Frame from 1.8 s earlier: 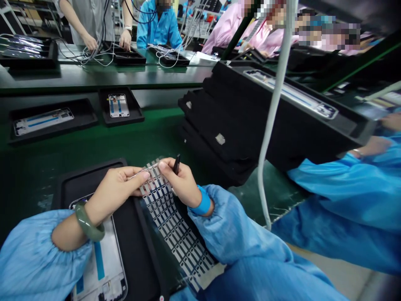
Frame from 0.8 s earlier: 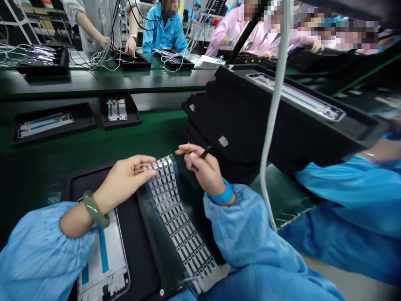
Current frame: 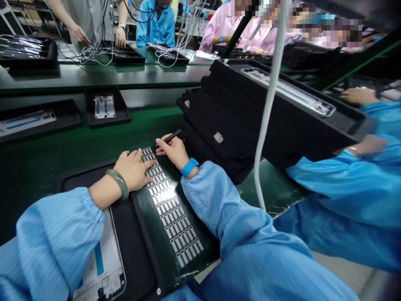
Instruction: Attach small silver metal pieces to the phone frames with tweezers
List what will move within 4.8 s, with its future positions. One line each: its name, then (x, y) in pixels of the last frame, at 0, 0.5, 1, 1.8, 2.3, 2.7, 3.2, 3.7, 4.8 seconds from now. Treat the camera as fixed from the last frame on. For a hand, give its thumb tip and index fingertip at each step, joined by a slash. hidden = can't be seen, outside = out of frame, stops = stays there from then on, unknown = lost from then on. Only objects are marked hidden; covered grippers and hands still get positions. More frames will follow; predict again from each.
black tweezers: (169, 139) (165, 137) (155, 134) (95, 169) (98, 167) (103, 171) (100, 176) (98, 176) (95, 196)
small silver metal piece: hidden hidden (132, 146) (70, 195) (74, 190) (71, 196) (71, 197) hidden (69, 198)
left hand: (154, 178)/(155, 160) (154, 178)/(154, 161) (139, 159)/(137, 155) (80, 231)/(78, 209) (75, 207)/(77, 196) (71, 200)/(74, 200) (75, 203)/(70, 191) (75, 203)/(74, 194) (77, 205)/(71, 191)
right hand: (154, 139)/(159, 141) (156, 139)/(157, 139) (146, 131)/(145, 129) (71, 177)/(85, 178) (79, 174)/(87, 174) (78, 181)/(85, 177) (77, 190)/(82, 186) (74, 190)/(78, 185) (77, 201)/(74, 200)

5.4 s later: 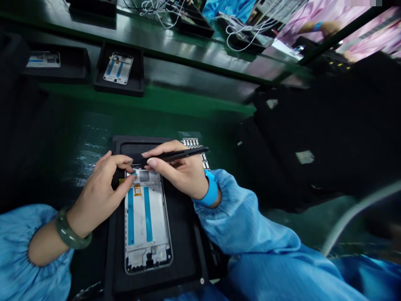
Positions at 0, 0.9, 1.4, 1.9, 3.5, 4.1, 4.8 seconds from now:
black tweezers: (175, 156) (173, 148) (173, 168) (171, 169) (233, 111) (176, 139) (165, 141)
black foam tray: (120, 69) (120, 69) (120, 69) (120, 69) (150, 177) (161, 233) (158, 221)
phone frame with blue strips: (118, 68) (118, 68) (118, 68) (118, 68) (141, 169) (153, 226) (152, 219)
small silver metal piece: hidden hidden hidden hidden (202, 113) (141, 163) (136, 163)
left hand: (132, 175)/(131, 161) (131, 180)/(133, 164) (130, 176)/(132, 163) (129, 174)/(132, 163) (125, 243)/(162, 212) (157, 255)/(156, 230) (129, 186)/(127, 175)
right hand: (146, 162)/(147, 155) (154, 149)/(156, 150) (146, 174)/(146, 168) (146, 174)/(146, 168) (240, 95)/(223, 102) (153, 144)/(157, 140) (143, 148)/(150, 147)

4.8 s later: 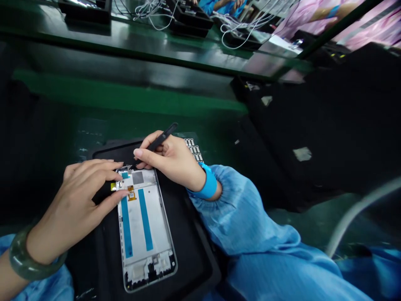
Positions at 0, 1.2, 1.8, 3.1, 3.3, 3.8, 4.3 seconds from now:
black tweezers: (155, 144) (154, 149) (162, 133) (151, 150) (151, 150) (154, 150) (147, 158)
left hand: (122, 191)/(120, 180) (122, 191)/(129, 174) (124, 189)/(130, 175) (125, 190)/(130, 172) (125, 190)/(130, 172) (128, 208)/(130, 174) (128, 208)/(130, 175)
right hand: (133, 153)/(141, 151) (131, 160)/(138, 157) (137, 140)/(144, 139) (134, 155)/(134, 149) (134, 155)/(134, 151) (133, 158)/(134, 155) (129, 161)/(130, 159)

